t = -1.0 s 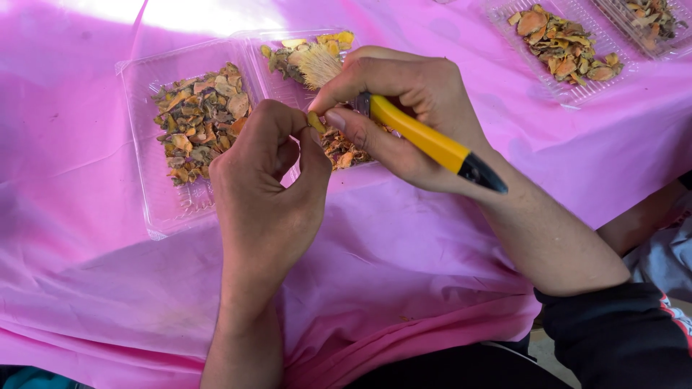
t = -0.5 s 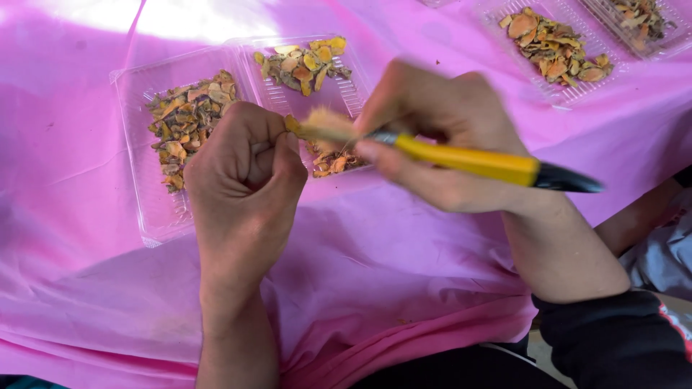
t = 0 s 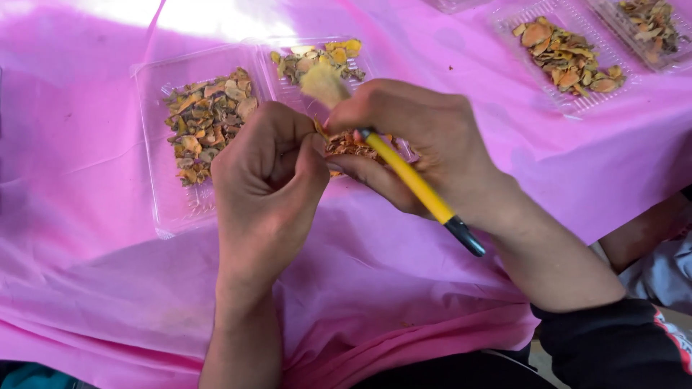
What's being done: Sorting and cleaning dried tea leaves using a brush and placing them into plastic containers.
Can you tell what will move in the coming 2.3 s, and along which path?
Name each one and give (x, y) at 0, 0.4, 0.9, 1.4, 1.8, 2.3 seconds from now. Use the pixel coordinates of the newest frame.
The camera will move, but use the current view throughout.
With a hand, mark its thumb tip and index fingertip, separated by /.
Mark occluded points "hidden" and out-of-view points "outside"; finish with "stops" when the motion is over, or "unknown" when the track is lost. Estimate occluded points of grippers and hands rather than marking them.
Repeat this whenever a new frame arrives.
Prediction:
yellow-handled brush: (396, 163) (420, 145) (442, 169) (432, 185) (388, 116) (403, 48)
small dried yellowish leaf piece: (321, 131) (335, 136) (310, 138) (285, 127) (302, 117) hidden
left hand: (314, 143)/(310, 165) (318, 147)/(322, 159) (307, 147)/(300, 166) (276, 135)/(281, 152) (301, 135)/(294, 154) (317, 175)/(326, 179)
right hand: (329, 145)/(336, 136) (339, 146)/(341, 145) (357, 146)/(365, 104) (350, 159)/(342, 154) (303, 127)/(311, 123) (367, 34)/(349, 40)

